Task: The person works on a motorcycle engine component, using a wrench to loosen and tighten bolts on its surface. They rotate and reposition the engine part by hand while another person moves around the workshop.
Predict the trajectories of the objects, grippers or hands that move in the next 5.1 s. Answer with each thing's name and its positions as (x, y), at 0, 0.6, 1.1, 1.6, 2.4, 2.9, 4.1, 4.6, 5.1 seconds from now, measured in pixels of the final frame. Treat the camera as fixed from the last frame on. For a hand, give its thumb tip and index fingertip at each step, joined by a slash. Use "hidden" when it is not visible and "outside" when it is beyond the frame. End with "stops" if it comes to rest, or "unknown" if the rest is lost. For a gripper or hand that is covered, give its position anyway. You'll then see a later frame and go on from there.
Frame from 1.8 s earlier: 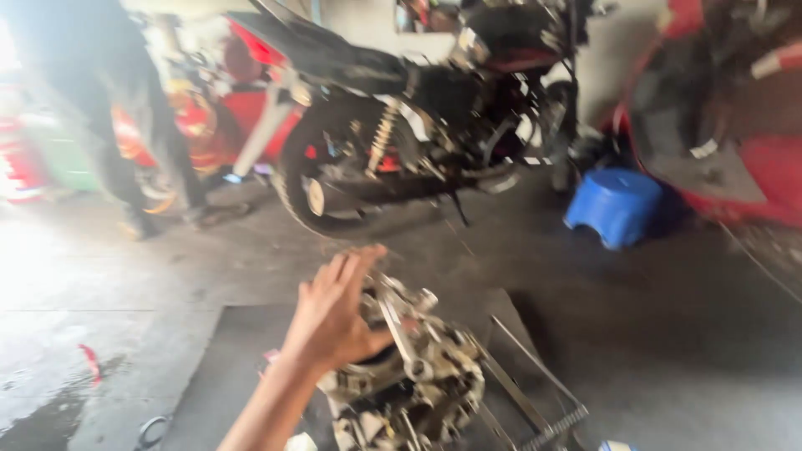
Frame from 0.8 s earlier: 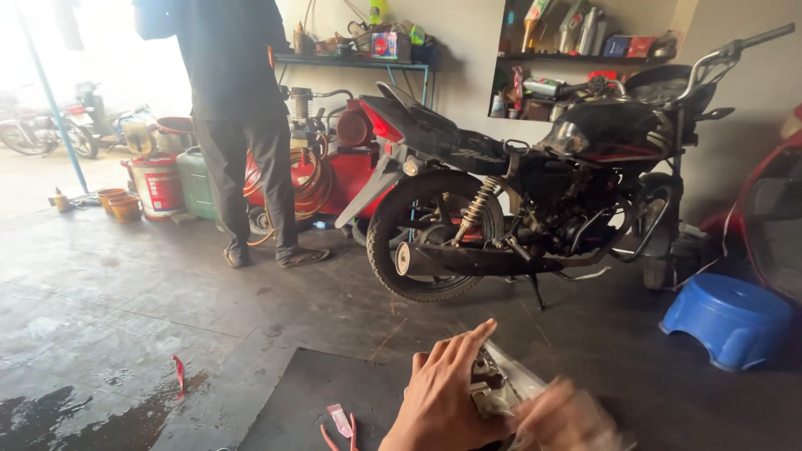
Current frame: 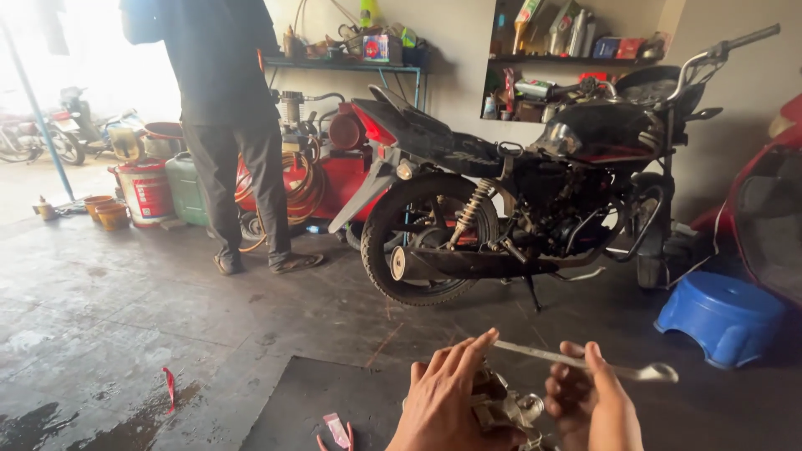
silver ring wrench: (583, 362) (530, 408) (521, 410) (510, 410) (562, 357) (503, 404) (561, 371) (564, 355) (559, 332)
left hand: (511, 442)/(483, 328) (507, 439)/(485, 324) (510, 435)/(484, 323) (506, 431)/(480, 321) (509, 439)/(478, 321) (505, 419)/(477, 316) (508, 427)/(473, 312) (510, 435)/(478, 318) (512, 438)/(475, 317)
right hand: (588, 355)/(563, 364) (527, 410)/(523, 407) (506, 405)/(505, 403) (511, 395)/(502, 407) (578, 351)/(547, 350) (516, 412)/(514, 436) (571, 361)/(533, 377) (563, 347)/(545, 344) (573, 333)/(559, 326)

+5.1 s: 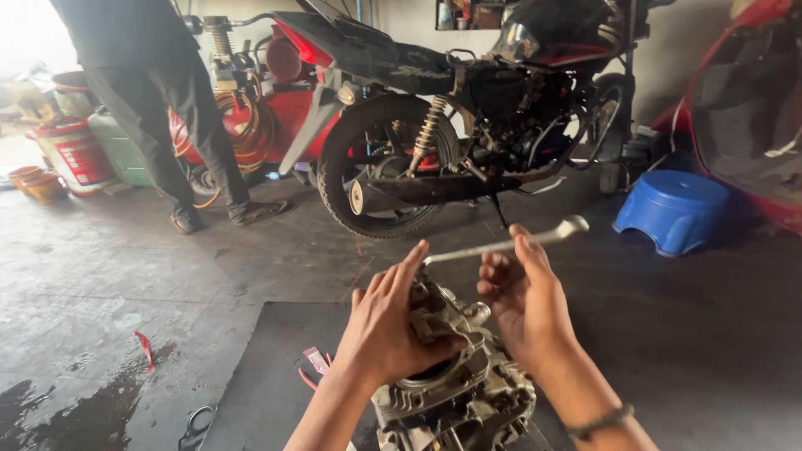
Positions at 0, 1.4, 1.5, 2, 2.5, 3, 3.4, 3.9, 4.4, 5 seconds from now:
silver ring wrench: (505, 246) (467, 311) (501, 283) (504, 288) (504, 288) (508, 278) (485, 299) (502, 256) (505, 260) (476, 311)
left hand: (460, 355)/(417, 241) (447, 344)/(417, 237) (454, 350)/(417, 238) (457, 351)/(417, 239) (453, 350)/(415, 239) (452, 351)/(415, 237) (445, 341)/(414, 237) (451, 352)/(414, 239) (451, 352)/(412, 237) (451, 343)/(414, 235)
right hand: (519, 245)/(506, 240) (439, 326)/(442, 326) (489, 277)/(467, 286) (492, 275)/(464, 291) (484, 275)/(461, 288) (500, 264)/(476, 276) (466, 295)/(456, 313) (507, 250)/(483, 249) (514, 254)/(487, 259) (466, 296)/(449, 301)

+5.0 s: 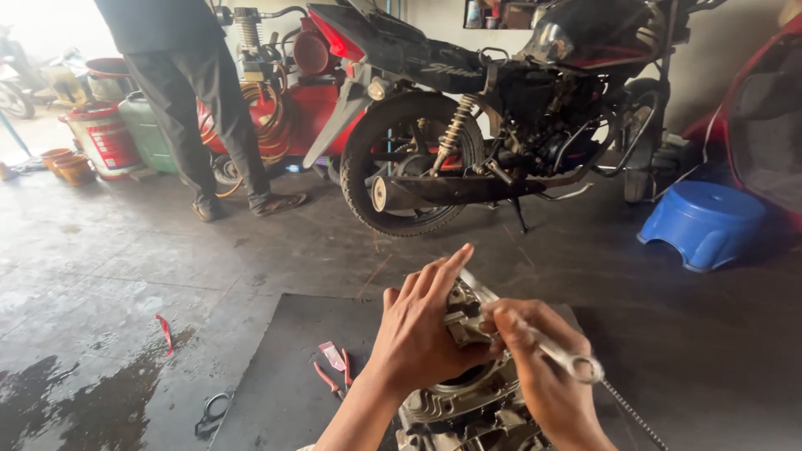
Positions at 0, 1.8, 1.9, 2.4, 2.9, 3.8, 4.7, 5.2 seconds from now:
silver ring wrench: (524, 326) (558, 297) (550, 298) (507, 327) (551, 309) (539, 261) (542, 273) (543, 279)
left hand: (495, 356)/(461, 243) (466, 314)/(467, 263) (473, 326)/(464, 264) (487, 336)/(472, 247) (500, 363)/(465, 248) (502, 366)/(461, 248) (467, 318)/(464, 258) (462, 322)/(458, 259)
right hand: (516, 309)/(494, 313) (579, 293)/(563, 281) (567, 284)/(541, 280) (495, 332)/(489, 333) (558, 301)/(538, 288) (562, 252)/(541, 245) unknown

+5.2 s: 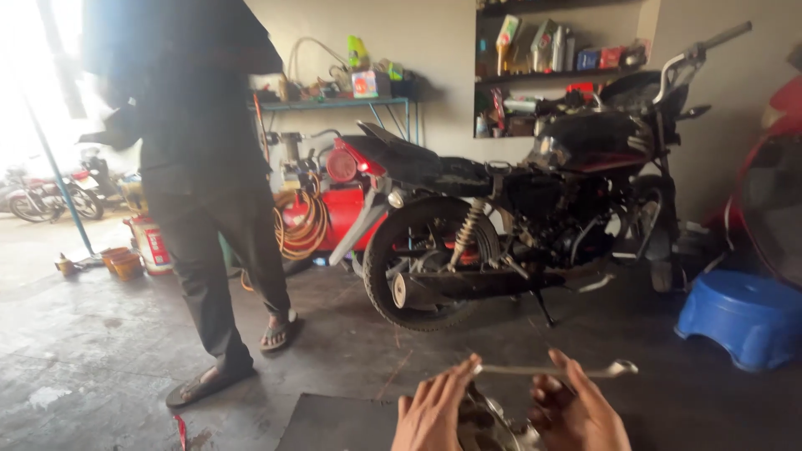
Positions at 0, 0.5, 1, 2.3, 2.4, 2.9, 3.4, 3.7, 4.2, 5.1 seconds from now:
silver ring wrench: (555, 372) (549, 363) (520, 425) (502, 430) (540, 407) (510, 424) (536, 394) (551, 377) (542, 357) (543, 365)
left hand: (476, 418)/(469, 354) outside/(463, 346) (491, 450)/(461, 347) (482, 429)/(462, 345) outside/(463, 347) (494, 444)/(462, 345) (454, 406)/(465, 354) (452, 421)/(458, 350) outside/(455, 337) outside/(456, 338)
right hand: (579, 368)/(556, 361) (556, 357)/(535, 351) (557, 399)/(539, 398) outside (537, 400)/(526, 415) (493, 416)/(499, 433) unknown

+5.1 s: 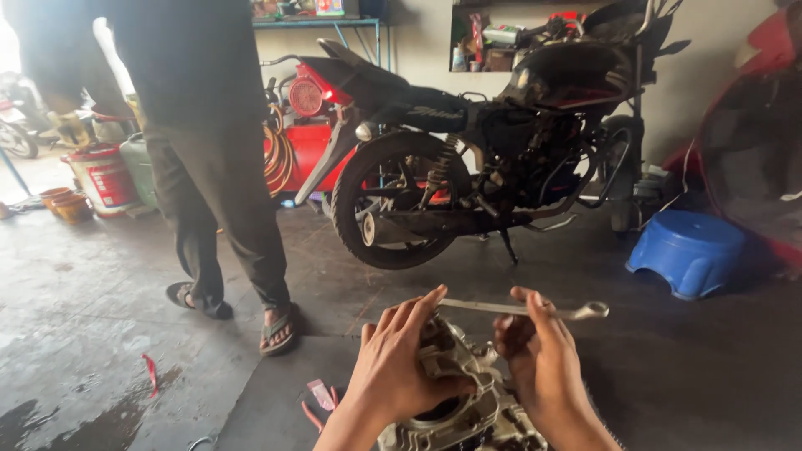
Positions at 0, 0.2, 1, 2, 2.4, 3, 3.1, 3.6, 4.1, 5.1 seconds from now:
silver ring wrench: (523, 309) (504, 348) (463, 364) (492, 354) (522, 332) (508, 347) (439, 365) (502, 348) (522, 303) (469, 360)
left hand: (470, 395)/(435, 284) (465, 389)/(439, 283) (457, 378)/(436, 279) (462, 383)/(436, 279) (457, 387)/(439, 287) (443, 355)/(433, 292) (434, 352)/(433, 291) (464, 395)/(435, 289) (467, 399)/(436, 286) (462, 387)/(435, 281)
right hand: (535, 304)/(508, 310) (507, 324)/(494, 332) (472, 348)/(464, 351) (464, 353)/(465, 363) (520, 306)/(505, 300) (529, 304)/(504, 306) (533, 308)/(498, 307) (497, 336)/(489, 325) (528, 293)/(501, 295) (456, 361)/(455, 364)

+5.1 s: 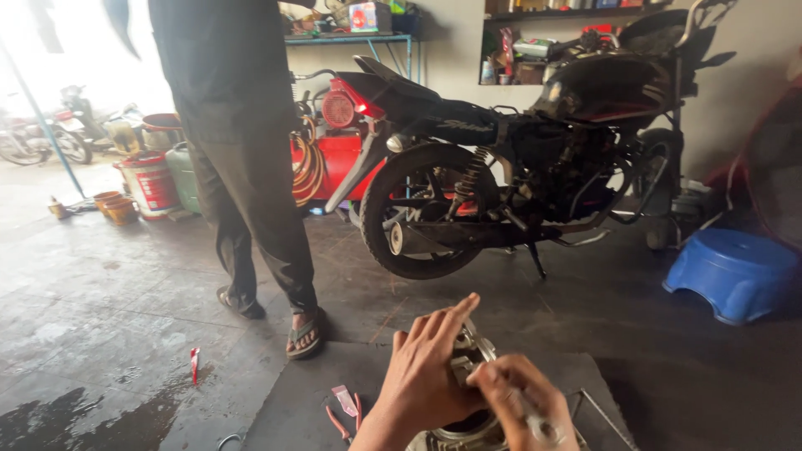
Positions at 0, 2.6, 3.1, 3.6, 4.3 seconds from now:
silver ring wrench: (503, 375) (548, 347) (539, 349) (530, 351) (490, 370)
left hand: (496, 402)/(470, 293) (468, 356)/(474, 304) (490, 349)/(477, 306) (470, 337)/(472, 315) (489, 367)/(472, 308)
right hand: (490, 374)/(488, 377) (535, 353)/(523, 351) unknown

